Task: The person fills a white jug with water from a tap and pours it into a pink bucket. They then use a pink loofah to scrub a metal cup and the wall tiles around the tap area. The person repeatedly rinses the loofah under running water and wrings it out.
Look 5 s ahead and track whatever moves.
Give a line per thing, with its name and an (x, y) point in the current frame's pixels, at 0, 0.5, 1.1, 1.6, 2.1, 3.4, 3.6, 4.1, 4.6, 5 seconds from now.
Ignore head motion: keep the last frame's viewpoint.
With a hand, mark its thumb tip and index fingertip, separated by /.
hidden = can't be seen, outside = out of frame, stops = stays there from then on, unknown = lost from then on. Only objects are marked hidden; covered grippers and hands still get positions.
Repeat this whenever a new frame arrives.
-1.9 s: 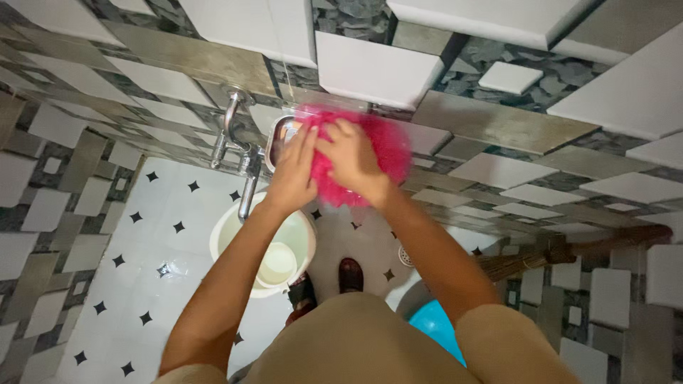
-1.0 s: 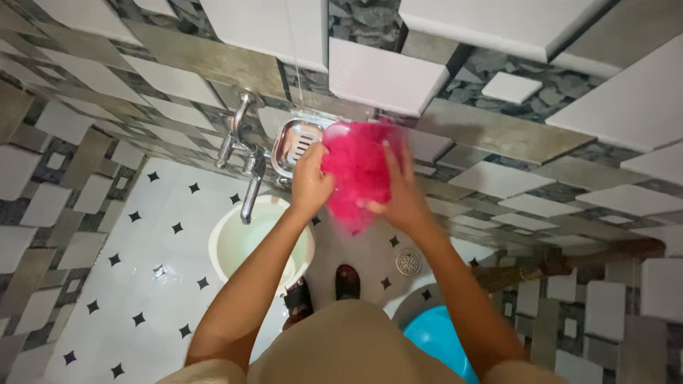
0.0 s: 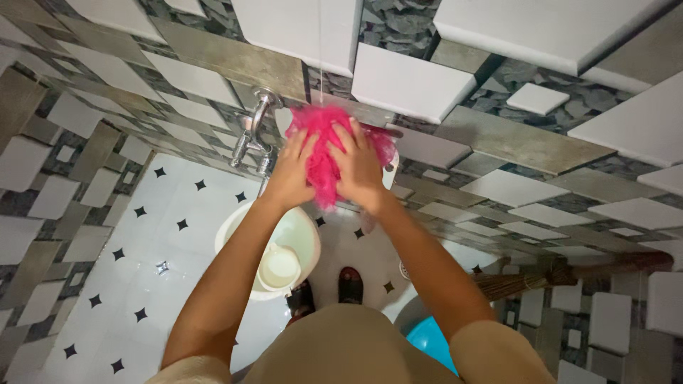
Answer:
pink mesh loofah: (329, 151) (337, 174) (337, 154) (321, 165) (361, 168) (351, 170) (336, 163) (315, 174) (369, 184) (346, 174)
left hand: (314, 187)/(315, 133) (329, 210)/(321, 162) (330, 184)/(316, 143) (320, 188)/(292, 151) (352, 203)/(343, 160) (338, 201)/(339, 168) (315, 189)/(311, 155) (311, 190)/(299, 161) (356, 220)/(356, 176) (328, 183)/(320, 158)
right hand: (334, 174)/(328, 144) (350, 195)/(338, 167) (351, 173)/(338, 141) (335, 183)/(319, 154) (378, 191)/(371, 161) (368, 192)/(363, 158) (352, 181)/(346, 144) (331, 192)/(316, 158) (384, 209)/(377, 170) (355, 198)/(350, 147)

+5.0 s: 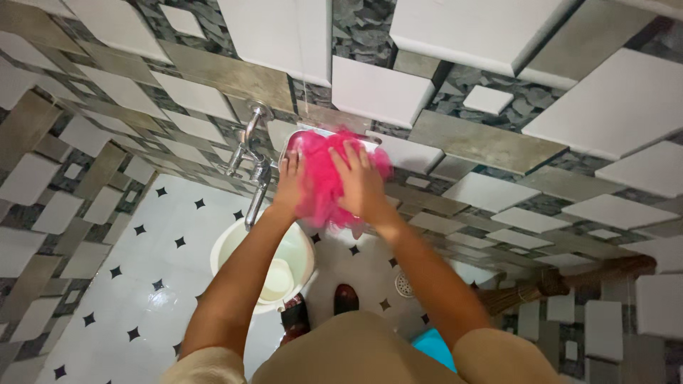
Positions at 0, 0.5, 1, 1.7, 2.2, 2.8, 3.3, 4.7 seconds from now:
pink mesh loofah: (331, 177) (323, 193) (330, 174) (329, 178) (351, 174) (385, 175) (373, 199) (356, 197)
left hand: (316, 188)/(309, 165) (303, 202)/(304, 186) (293, 194)/(306, 161) (303, 194)/(306, 166) (345, 203)/(343, 160) (368, 201)/(380, 163) (367, 245)/(370, 219) (368, 208)/(369, 193)
right hand: (338, 197)/(332, 149) (341, 206)/(328, 179) (338, 189)/(344, 153) (347, 205)/(347, 164) (367, 181)/(372, 158) (373, 204)/(389, 176) (379, 207)/(383, 190) (369, 204)/(376, 180)

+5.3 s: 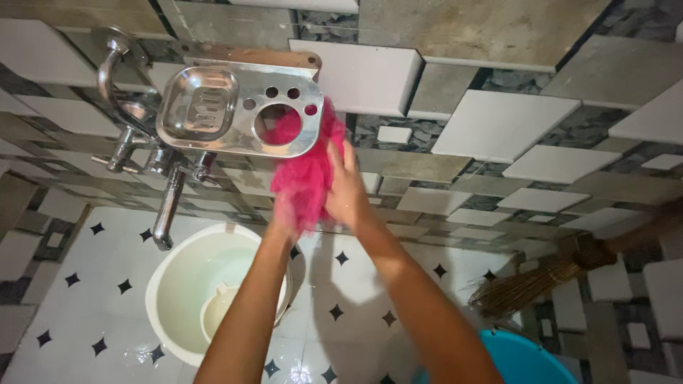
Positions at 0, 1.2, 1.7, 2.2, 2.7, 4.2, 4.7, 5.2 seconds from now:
pink mesh loofah: (305, 166) (312, 160) (301, 159) (304, 176) (310, 137) (290, 185) (295, 165) (284, 196)
left hand: (298, 185)/(300, 173) (307, 158)/(293, 127) (309, 155)/(310, 143) (307, 191)/(301, 169) (320, 142)/(315, 118) (298, 192)/(305, 173) (306, 172)/(297, 144) (290, 203)/(280, 183)
right hand: (317, 183)/(332, 141) (315, 160)/(324, 131) (310, 173)/(320, 146) (326, 193)/(328, 172) (324, 146)/(336, 124) (314, 209)/(317, 194) (309, 189)/(318, 163) (306, 217)/(301, 204)

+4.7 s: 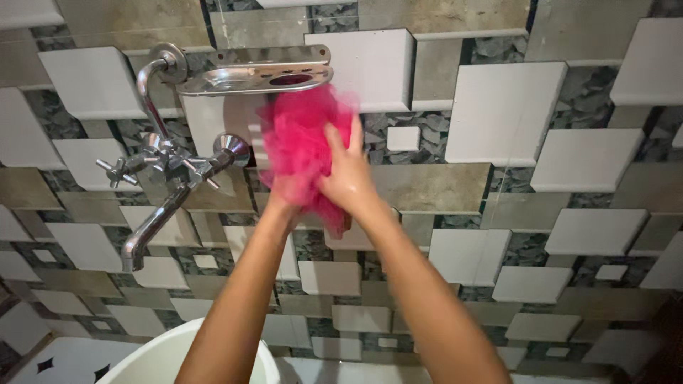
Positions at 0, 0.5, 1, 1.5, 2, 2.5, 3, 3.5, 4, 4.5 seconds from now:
pink mesh loofah: (305, 149) (291, 179) (168, 160) (178, 164) (124, 106) (151, 71) (131, 82) (130, 119) (135, 85) (137, 89)
left hand: (317, 168)/(308, 143) (297, 202)/(287, 181) (148, 164)/(146, 161) (182, 177)/(166, 152) (135, 125)/(128, 103) (141, 69)/(146, 51) (134, 88)/(136, 70) (132, 128)/(136, 116) (136, 70)/(133, 67) (135, 75)/(127, 63)
right hand: (320, 173)/(329, 127) (315, 200)/(310, 161) (204, 190)/(186, 138) (208, 194)/(199, 154) (151, 143)/(139, 79) (164, 118)/(162, 61) (146, 111)/(130, 67) (157, 156)/(132, 114) (149, 103)/(139, 61) (136, 104)/(145, 83)

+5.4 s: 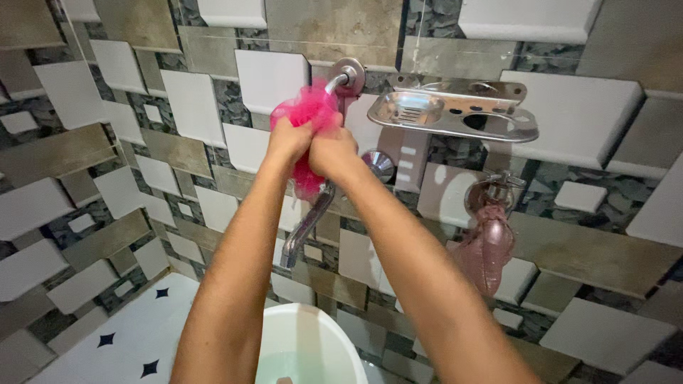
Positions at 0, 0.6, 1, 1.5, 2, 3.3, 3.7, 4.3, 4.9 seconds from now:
pink mesh loofah: (307, 130) (310, 129) (304, 131) (323, 158) (361, 188) (406, 184) (340, 179) (307, 166) (307, 171)
left hand: (324, 115)/(320, 114) (315, 121)/(310, 122) (315, 148)/(310, 131) (311, 141)/(310, 119) (372, 213)/(345, 160) (383, 215)/(390, 183) (345, 212)/(327, 182) (303, 179)/(303, 157) (312, 188)/(316, 175)
right hand: (316, 155)/(321, 144) (308, 149)/(331, 130) (319, 154)/(320, 140) (328, 173)/(345, 125) (363, 205)/(362, 173) (391, 201)/(404, 180) (355, 209)/(359, 174) (314, 203)/(314, 149) (327, 182)/(318, 150)

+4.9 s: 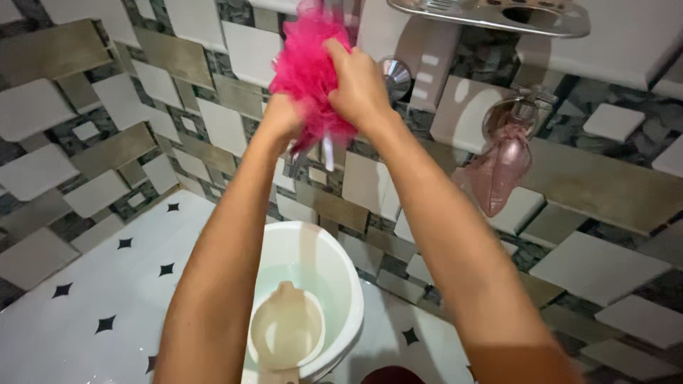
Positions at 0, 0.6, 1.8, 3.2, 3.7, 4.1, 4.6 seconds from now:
pink mesh loofah: (314, 77) (311, 98) (290, 132) (290, 123) (261, 163) (231, 110) (267, 61)
left hand: (319, 97)/(324, 84) (319, 127)/(312, 101) (309, 161)/(310, 151) (310, 153)/(305, 145) (288, 189)/(286, 176) (224, 144)/(232, 124) (269, 52)/(284, 56)
right hand: (335, 90)/(327, 49) (327, 145)/(307, 102) (318, 154)/(305, 103) (307, 134)/(310, 106) (294, 171)/(279, 135) (282, 148)/(261, 96) (297, 99)/(301, 55)

